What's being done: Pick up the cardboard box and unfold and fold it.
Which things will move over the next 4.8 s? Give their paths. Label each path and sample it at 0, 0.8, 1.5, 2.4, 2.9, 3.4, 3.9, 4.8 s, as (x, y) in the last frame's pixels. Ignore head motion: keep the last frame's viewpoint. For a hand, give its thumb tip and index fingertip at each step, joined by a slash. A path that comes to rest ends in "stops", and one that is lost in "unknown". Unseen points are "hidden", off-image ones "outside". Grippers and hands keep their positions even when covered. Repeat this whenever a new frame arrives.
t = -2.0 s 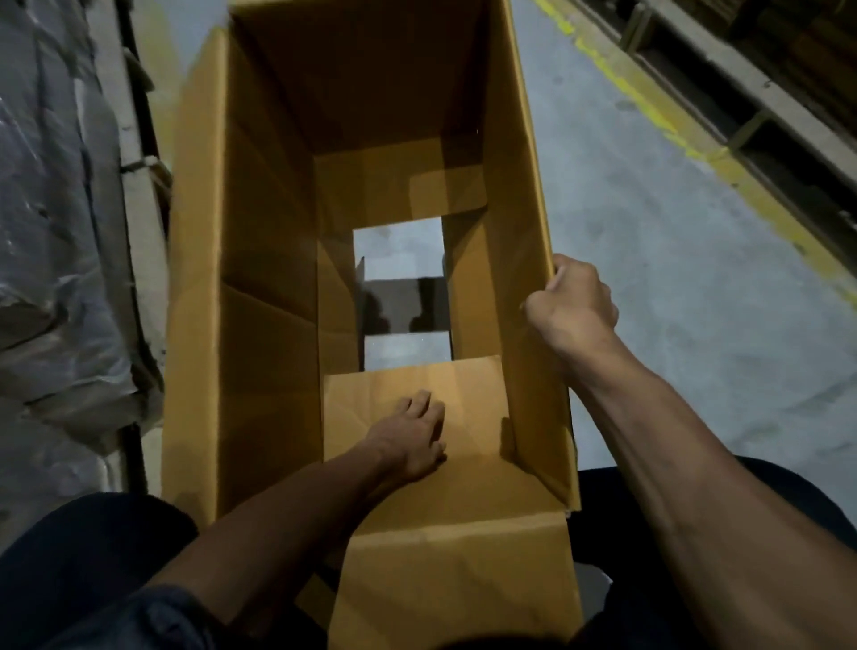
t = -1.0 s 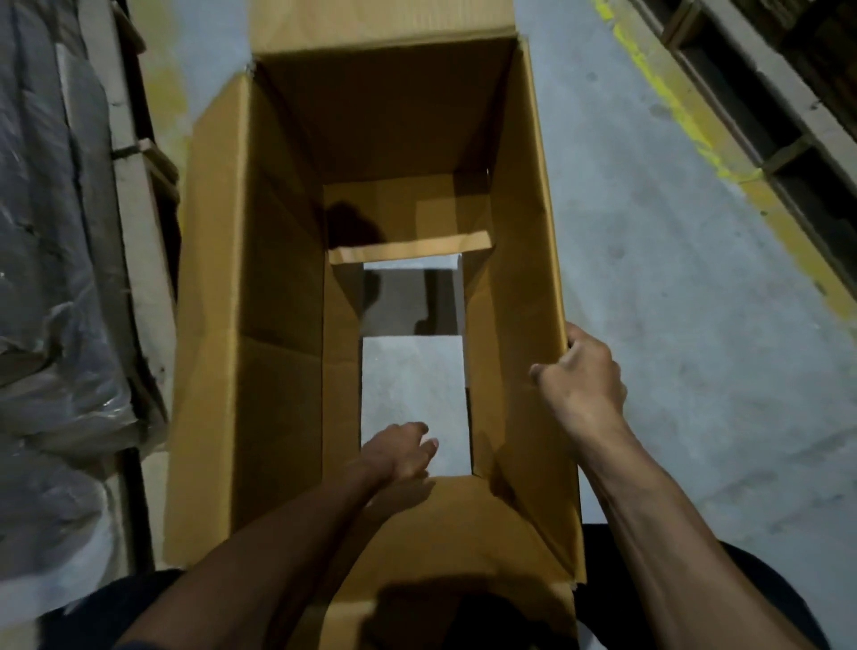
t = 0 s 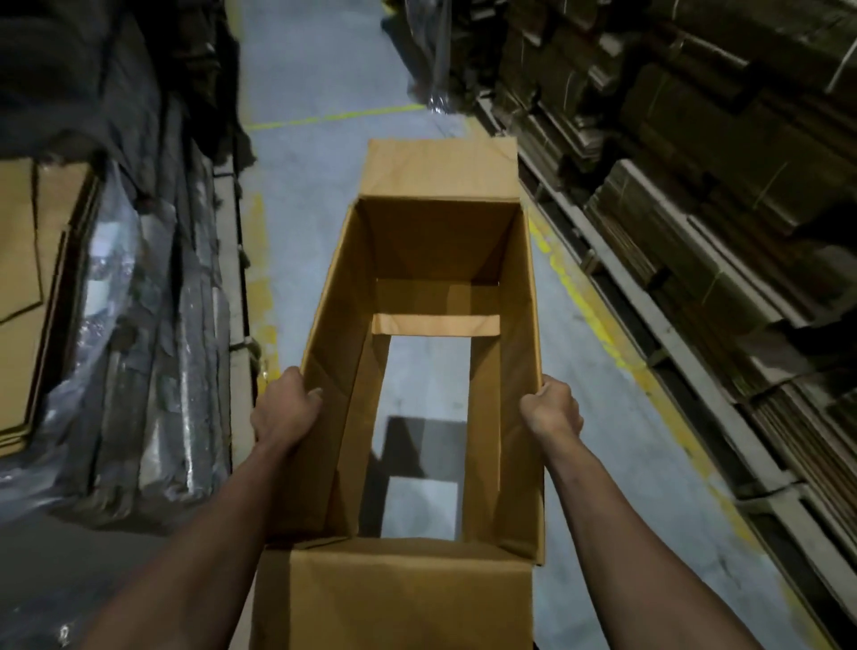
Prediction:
brown boAt cardboard box: (418, 389) (477, 354) (455, 383) (494, 394) (518, 394) (530, 321) (456, 231) (411, 255)
left hand: (319, 389)/(299, 388) (366, 365)/(364, 360) (350, 378)/(338, 378) (408, 459)/(411, 437) (497, 504)/(452, 415) (462, 418)/(456, 407) (450, 263)/(432, 274) (358, 223)/(367, 234)
right hand: (530, 391)/(526, 387) (586, 349)/(582, 348) (565, 381)/(561, 374) (582, 355)/(587, 352) (574, 357)/(583, 358) (541, 294)/(557, 297) (556, 382)/(569, 386) (492, 294)/(491, 290)

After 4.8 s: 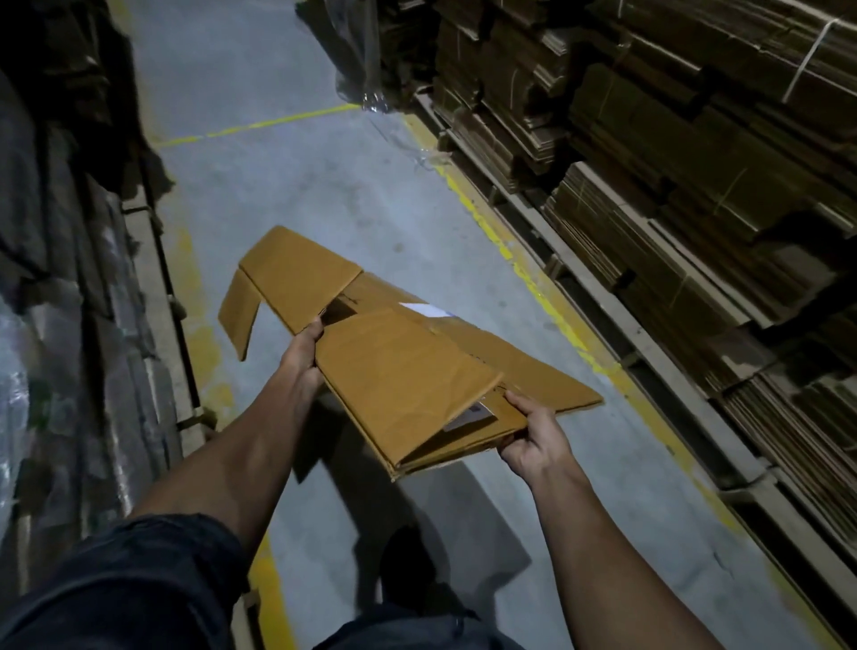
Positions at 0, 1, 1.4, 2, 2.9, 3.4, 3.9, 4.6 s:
brown boAt cardboard box: (395, 355) (418, 426) (458, 491) (448, 513) (407, 531) (252, 520) outside outside
left hand: (323, 319)/(336, 328) (312, 533)/(341, 548) (325, 610)/(361, 633) (343, 622)/(359, 625) (266, 622)/(271, 640) outside outside unknown
right hand: (498, 397)/(495, 390) (502, 409)/(506, 396) (536, 459)/(534, 442) (544, 489)/(532, 474) unknown

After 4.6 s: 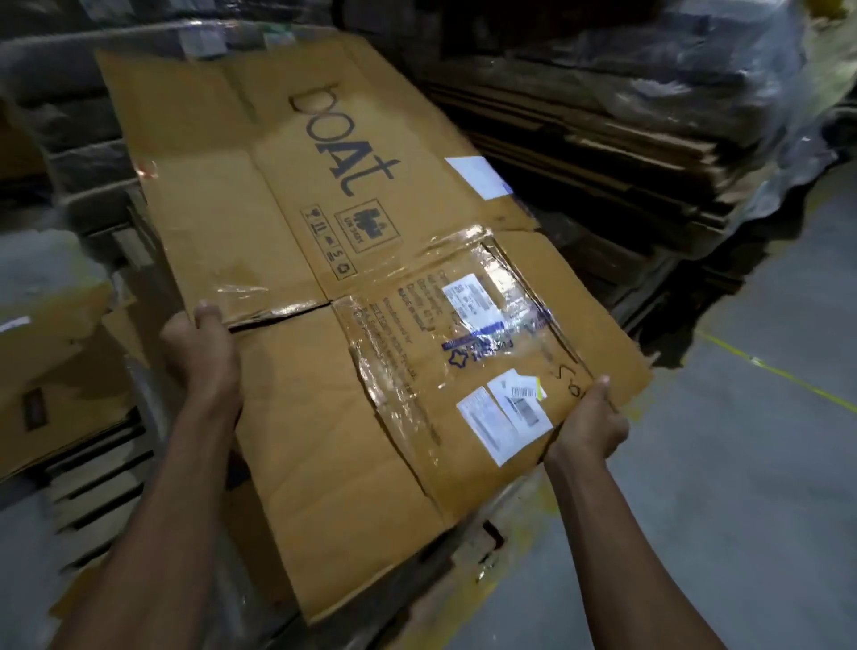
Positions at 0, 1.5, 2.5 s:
brown boAt cardboard box: (375, 281) (335, 220) (325, 213)
left hand: (204, 305)/(213, 314) (349, 330)/(330, 285) (343, 306)/(318, 281)
right hand: (599, 377)/(581, 393) (419, 284)/(443, 246) (411, 291)/(416, 264)

